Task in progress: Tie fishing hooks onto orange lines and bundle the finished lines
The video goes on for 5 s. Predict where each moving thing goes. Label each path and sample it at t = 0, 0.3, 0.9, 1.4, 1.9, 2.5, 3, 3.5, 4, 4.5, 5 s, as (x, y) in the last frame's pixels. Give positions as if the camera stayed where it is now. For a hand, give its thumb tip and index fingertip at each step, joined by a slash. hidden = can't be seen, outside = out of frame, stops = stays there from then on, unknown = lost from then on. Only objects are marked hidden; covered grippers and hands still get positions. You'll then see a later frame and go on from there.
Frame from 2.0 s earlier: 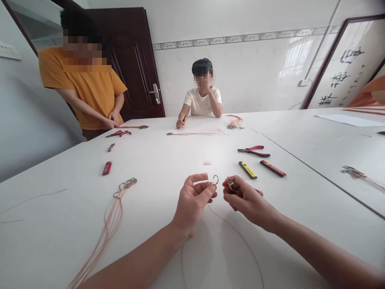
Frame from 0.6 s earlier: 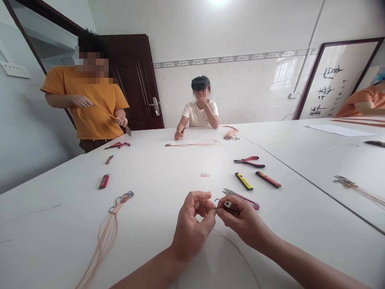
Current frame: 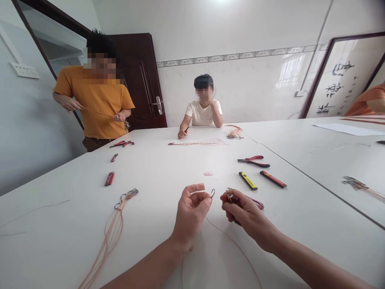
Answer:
fishing hook with orange line: (212, 194) (218, 202) (215, 199) (213, 197) (215, 199) (213, 200) (206, 215) (223, 191) (224, 193) (226, 196) (227, 194)
dark red and gold lighter: (233, 206) (235, 204) (235, 204) (231, 203) (229, 208) (229, 212) (228, 211) (239, 196) stops
left hand: (209, 197)/(203, 188) (215, 203)/(209, 194) (213, 201)/(208, 192) (211, 200)/(206, 191) (213, 203)/(208, 195) (213, 205)/(209, 196) (204, 223)/(200, 211) (222, 193)/(216, 186) (223, 193)/(217, 187) (226, 197)/(218, 189) (225, 197)/(216, 189)
right hand: (227, 204)/(223, 205) (220, 203)/(220, 207) (223, 203)/(225, 209) (221, 206)/(222, 210) (219, 210)/(223, 216) (218, 219)/(223, 225) (217, 215)/(222, 225) (226, 195)/(223, 195) (226, 195)/(226, 201) (229, 195)/(229, 201) (229, 197)/(230, 203)

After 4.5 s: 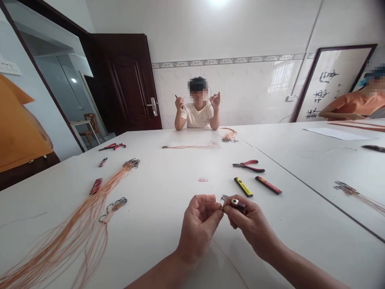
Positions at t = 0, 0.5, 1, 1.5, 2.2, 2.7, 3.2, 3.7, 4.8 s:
fishing hook with orange line: (222, 206) (223, 204) (222, 205) (221, 203) (216, 196) (218, 199) stops
dark red and gold lighter: (238, 206) (238, 207) (240, 207) (237, 210) (231, 221) (232, 216) stops
left hand: (221, 207)/(213, 199) (220, 208)/(211, 199) (220, 206)/(208, 198) (219, 207)/(207, 197) (211, 201)/(202, 194) (213, 203)/(204, 195) stops
right hand: (224, 204)/(225, 211) (225, 207)/(226, 213) (224, 205)/(225, 212) (223, 206)/(223, 213) (223, 206)/(218, 210) (228, 197)/(227, 219) (227, 203)/(227, 222) (228, 204)/(227, 221) (227, 200)/(226, 222)

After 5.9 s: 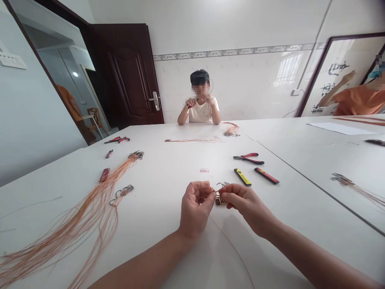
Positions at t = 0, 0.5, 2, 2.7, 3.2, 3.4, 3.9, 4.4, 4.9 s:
left hand: (214, 193)/(209, 186) (216, 195)/(212, 190) (218, 197)/(213, 190) (218, 198)/(214, 190) (219, 200)/(215, 191) (220, 200)/(216, 190) (220, 201)/(217, 191) (217, 197)/(213, 188) (218, 198)/(213, 189)

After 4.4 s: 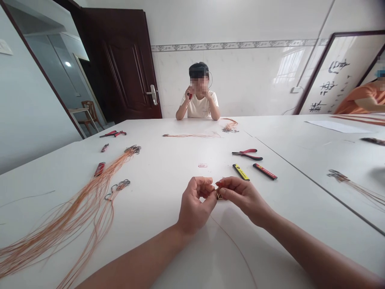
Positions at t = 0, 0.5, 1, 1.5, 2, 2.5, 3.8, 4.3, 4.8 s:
fishing hook with orange line: (217, 188) (217, 186) (219, 189) (219, 189) (219, 189) (218, 186) (234, 171) (263, 214) outside
left hand: (215, 193)/(212, 184) (217, 193)/(212, 185) (221, 196)/(215, 187) (218, 195)/(214, 184) (221, 196)/(215, 185) (219, 194)/(214, 184) (222, 197)/(219, 187) (232, 218)/(239, 212) (229, 213)/(233, 208)
right hand: (221, 190)/(217, 188) (221, 190)/(219, 191) (225, 195)/(222, 197) (227, 192)/(223, 193) (227, 196)/(223, 198) (229, 192)/(226, 195) (251, 158)/(248, 164) unknown

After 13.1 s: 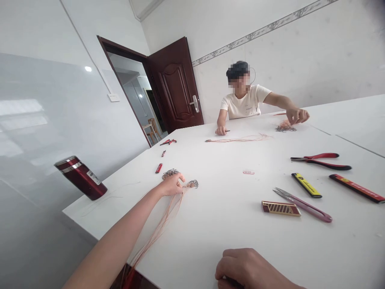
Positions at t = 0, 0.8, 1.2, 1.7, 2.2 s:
fishing hook with orange line: hidden hidden (181, 176) (178, 176) (188, 147)
left hand: (184, 184)/(184, 183) (187, 182)/(186, 180) (183, 183)/(185, 180) (179, 179)/(181, 175) (191, 154)/(186, 147)

